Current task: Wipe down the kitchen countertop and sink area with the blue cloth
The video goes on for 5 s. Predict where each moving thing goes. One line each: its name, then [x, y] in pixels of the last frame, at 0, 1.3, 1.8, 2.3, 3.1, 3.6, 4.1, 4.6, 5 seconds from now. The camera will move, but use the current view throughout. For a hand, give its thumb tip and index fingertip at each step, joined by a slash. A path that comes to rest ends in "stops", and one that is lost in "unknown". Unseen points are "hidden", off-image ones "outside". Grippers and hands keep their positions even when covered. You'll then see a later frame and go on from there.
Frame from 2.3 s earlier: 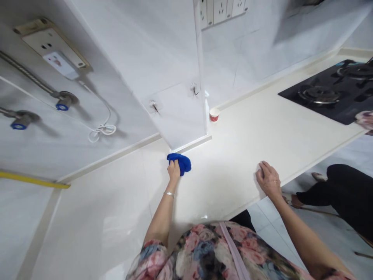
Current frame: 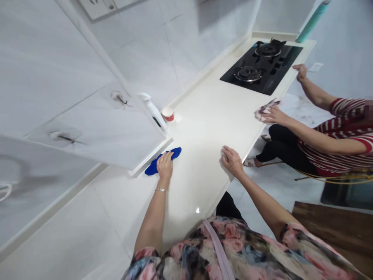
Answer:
blue cloth: [162, 161] [197, 169] [197, 169] [197, 169] [196, 170] [216, 142] [213, 138] [199, 131] [185, 121]
left hand: [170, 159]/[172, 153] [148, 177]/[139, 177] [150, 177]/[139, 178] unknown
right hand: [223, 156]/[220, 150] [223, 155]/[219, 148] [223, 155]/[220, 148] [224, 155]/[220, 150] [205, 178]/[202, 166] [222, 132]/[222, 131] [210, 150]/[205, 148] [196, 134]/[192, 124] [182, 124]/[180, 115]

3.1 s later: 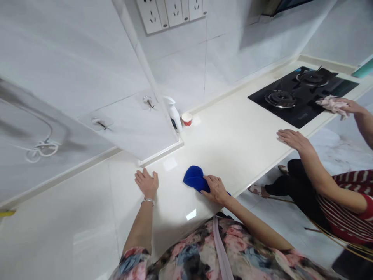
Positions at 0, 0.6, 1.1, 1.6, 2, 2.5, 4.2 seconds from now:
blue cloth: [196, 179] [223, 160] [222, 155] [211, 142] [201, 129] [184, 169] hidden
right hand: [203, 190]/[202, 178] [232, 153]/[232, 151] [215, 166]/[211, 162] [207, 145]/[206, 134] [197, 131]/[198, 122] [184, 178]/[179, 163] unknown

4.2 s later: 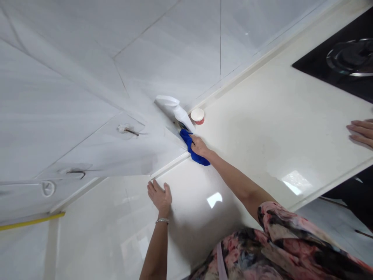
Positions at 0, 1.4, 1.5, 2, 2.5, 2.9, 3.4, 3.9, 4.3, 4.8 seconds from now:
blue cloth: hidden [177, 170] [176, 170] [167, 176] [173, 169] [206, 154] [183, 171] [180, 188] [221, 174] [203, 173]
left hand: [164, 184]/[153, 181] [168, 185]/[157, 181] [168, 185]/[157, 181] [169, 188]/[161, 181] [167, 184]/[156, 181] [167, 184]/[156, 181] [165, 184]/[156, 180] [165, 184]/[154, 180] [169, 187]/[157, 178] [150, 190]/[148, 180]

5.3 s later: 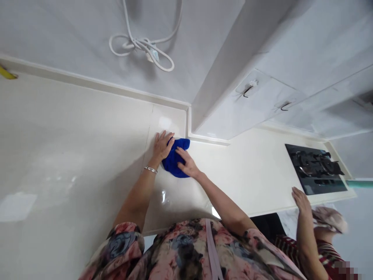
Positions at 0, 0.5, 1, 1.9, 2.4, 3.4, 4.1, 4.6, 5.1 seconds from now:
blue cloth: [177, 157] [176, 155] [170, 129] [172, 117] [184, 155] [202, 197] [161, 200] [224, 199] [220, 199]
left hand: [171, 138]/[173, 133] [187, 166]/[182, 150] [177, 133]/[172, 123] [179, 122]/[177, 114] [188, 160]/[186, 150] [200, 209]/[204, 196] [167, 211]/[166, 194] [224, 211]/[231, 202] [217, 211]/[224, 200]
right hand: [180, 163]/[177, 151] [236, 197]/[234, 187] [234, 196]/[234, 186] [235, 195]/[236, 184] [234, 194]/[235, 184] [235, 194]/[236, 185] [235, 195]/[235, 185] [236, 194]/[235, 185] [240, 196]/[235, 189]

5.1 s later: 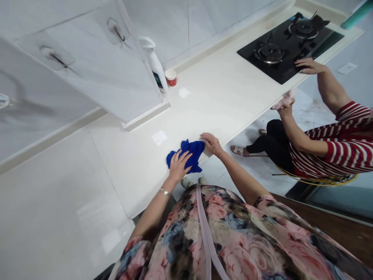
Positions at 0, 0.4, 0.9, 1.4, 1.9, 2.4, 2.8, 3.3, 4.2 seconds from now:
blue cloth: [188, 156] [169, 168] [197, 144] [195, 143] [233, 129] [190, 162] [201, 142] [201, 134] [131, 177]
left hand: [190, 166]/[192, 154] [175, 179]/[172, 165] [204, 153]/[202, 140] [130, 169]/[121, 165] [123, 178]/[114, 175] [123, 177]/[114, 174] [124, 178]/[114, 175] [124, 180]/[115, 176] [118, 183]/[115, 176]
right hand: [206, 141]/[200, 139] [210, 140]/[206, 139] [210, 139]/[205, 135] [188, 159]/[189, 148] [226, 133]/[232, 128] [182, 170]/[185, 164] [198, 138]/[196, 129] [201, 134]/[203, 126] [135, 178]/[127, 167]

